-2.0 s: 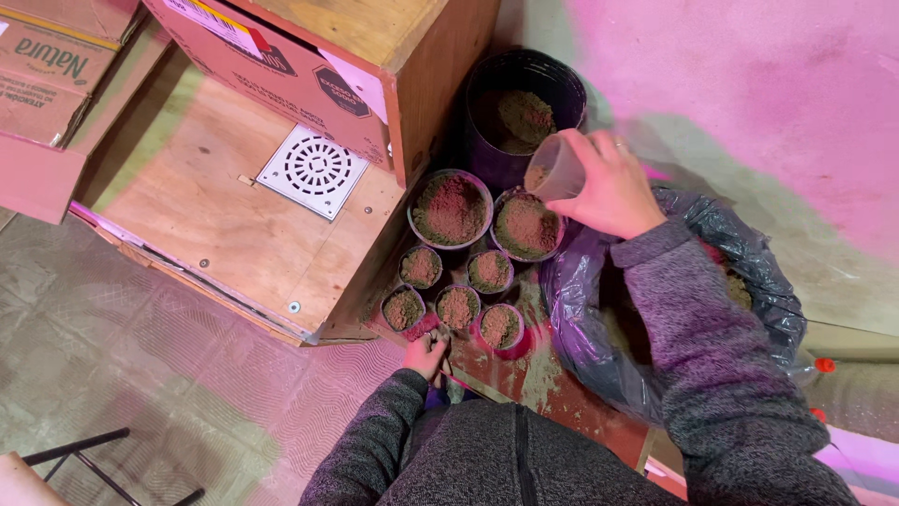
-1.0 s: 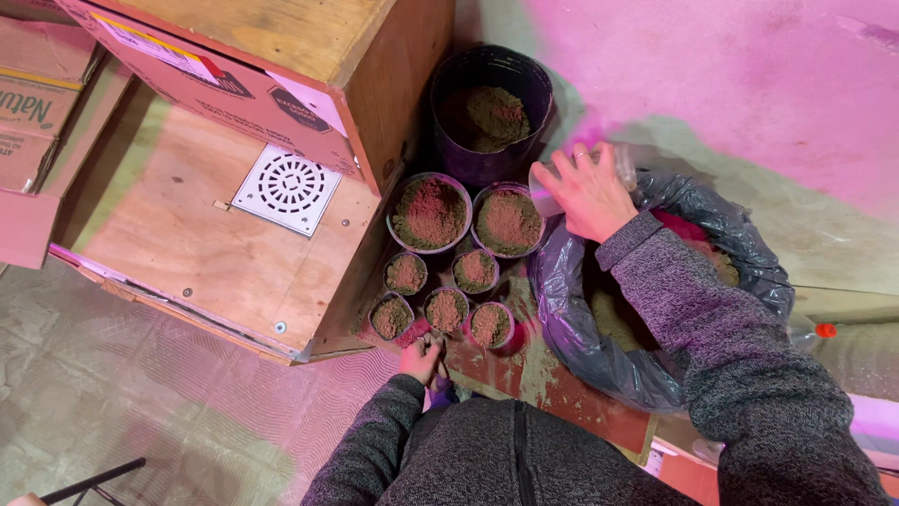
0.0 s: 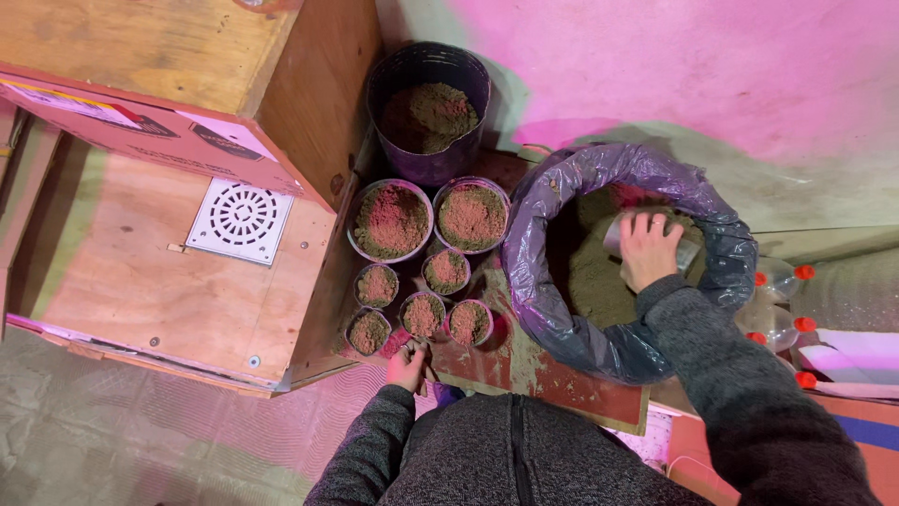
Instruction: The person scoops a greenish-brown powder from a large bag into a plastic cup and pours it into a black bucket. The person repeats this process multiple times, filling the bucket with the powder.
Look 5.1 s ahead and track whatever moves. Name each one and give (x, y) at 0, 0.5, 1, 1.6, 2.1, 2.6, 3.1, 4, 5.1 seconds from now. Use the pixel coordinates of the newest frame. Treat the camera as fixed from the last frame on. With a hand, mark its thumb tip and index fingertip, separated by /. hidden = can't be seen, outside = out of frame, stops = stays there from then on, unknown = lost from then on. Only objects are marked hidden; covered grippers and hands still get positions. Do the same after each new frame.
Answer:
clear plastic cup: (646, 242) (588, 233) (561, 255) (608, 174) (501, 34) (459, 21) (630, 174) (590, 300) (606, 219)
right hand: (632, 253)/(632, 216) (570, 254)/(558, 223) (541, 280)/(553, 231) (588, 210)/(622, 134) (503, 70)/(470, 12) (461, 33)/(412, 30) (632, 196)/(590, 173) (598, 325)/(566, 292) (590, 231)/(619, 177)

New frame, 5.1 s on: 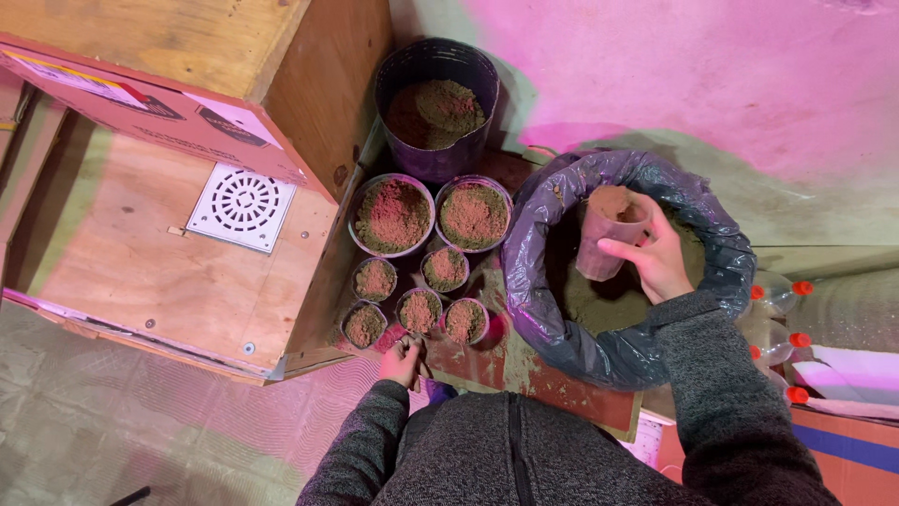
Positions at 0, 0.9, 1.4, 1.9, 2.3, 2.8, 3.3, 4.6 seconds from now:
clear plastic cup: (611, 232) (497, 37) (512, 21) (647, 251) (648, 264) (619, 238) (585, 256) (595, 251)
right hand: (594, 243)/(626, 191) (502, 83)/(451, 38) (528, 44)/(456, 17) (630, 276)/(643, 228) (640, 253)/(645, 242) (619, 254)/(617, 220) (560, 284)/(561, 247) (574, 280)/(604, 223)

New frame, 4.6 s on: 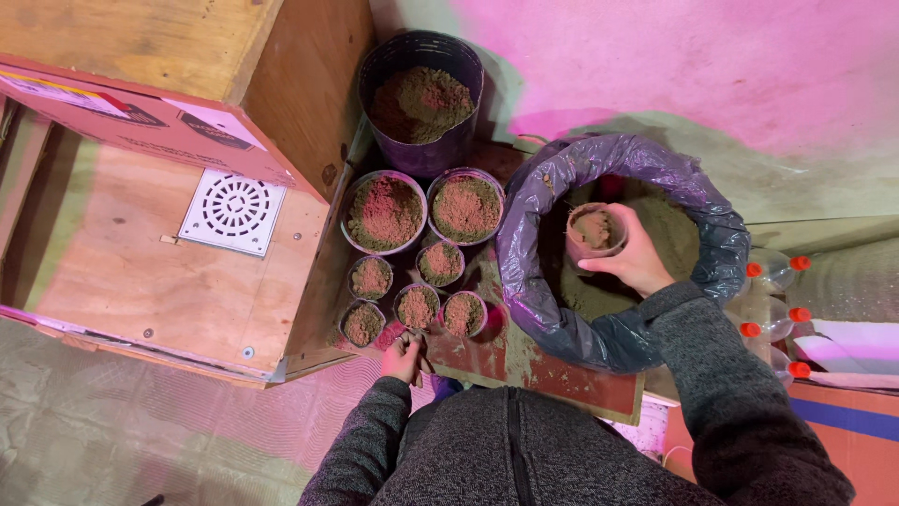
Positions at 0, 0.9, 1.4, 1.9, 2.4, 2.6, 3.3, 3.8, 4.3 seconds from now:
clear plastic cup: (594, 236) (487, 8) (500, 11) (658, 224) (652, 248) (622, 293) (559, 272) (548, 242) (580, 230)
right hand: (575, 266)/(601, 207) (493, 24)/outside (520, 31)/(445, 12) (624, 243)/(614, 239) (622, 276)/(618, 276) (636, 306)/(591, 285) (546, 294)/(556, 257) (537, 255)/(547, 220) (563, 249)/(599, 204)

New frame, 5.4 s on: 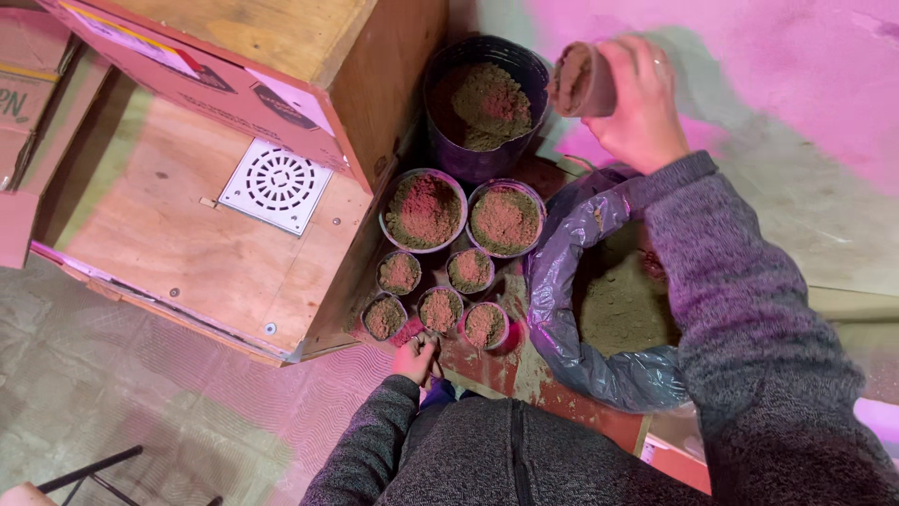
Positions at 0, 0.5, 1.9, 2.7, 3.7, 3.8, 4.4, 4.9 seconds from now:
clear plastic cup: (590, 80) (547, 22) (604, 245) (575, 287) (620, 81) (590, 64) (564, 20) (680, 253)
right hand: (577, 111)/(596, 45) (540, 44)/(495, 40) (580, 281)/(572, 254) (563, 318)/(574, 264) (596, 128)/(639, 45) (573, 106)/(597, 27) (552, 23)/(510, 21) (669, 263)/(638, 254)

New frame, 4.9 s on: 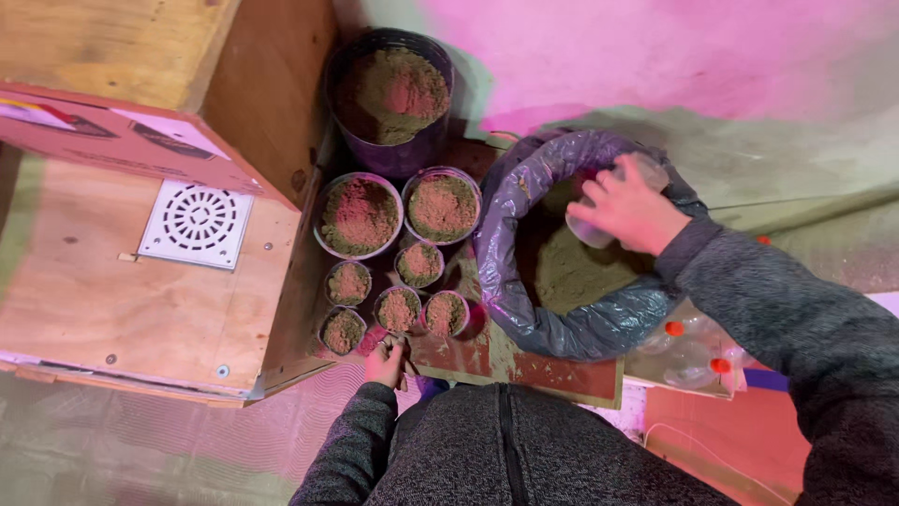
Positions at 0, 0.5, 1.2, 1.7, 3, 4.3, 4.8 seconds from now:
clear plastic cup: (615, 201) (627, 232) (566, 285) (541, 273) (576, 212) (548, 101) (627, 230)
right hand: (608, 213)/(578, 210) (596, 258)/(594, 253) (579, 303)/(550, 274) (539, 301)/(528, 255) (562, 238)/(599, 171) (546, 126)/(515, 71) (612, 243)/(605, 205)

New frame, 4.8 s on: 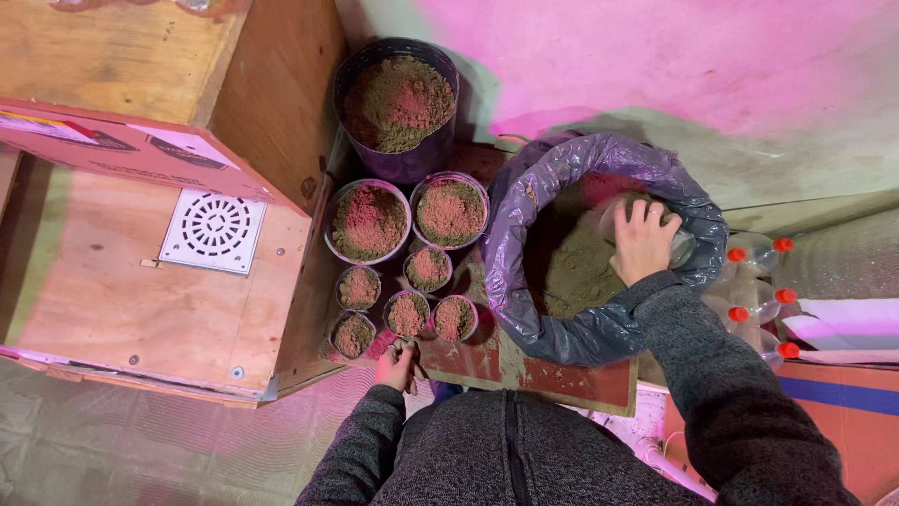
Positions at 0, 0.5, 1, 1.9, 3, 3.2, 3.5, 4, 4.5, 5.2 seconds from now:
clear plastic cup: (643, 229) (573, 245) (548, 254) (554, 241) (460, 45) (435, 26) (487, 28) (605, 243) (614, 222) (551, 231)
right hand: (629, 243)/(620, 204) (569, 264)/(560, 230) (536, 276)/(539, 233) (540, 270)/(562, 221) (470, 68)/(419, 39) (428, 51)/(391, 45) (503, 45)/(436, 13) (589, 270)/(612, 214) (608, 231)/(607, 202) (544, 255)/(538, 223)

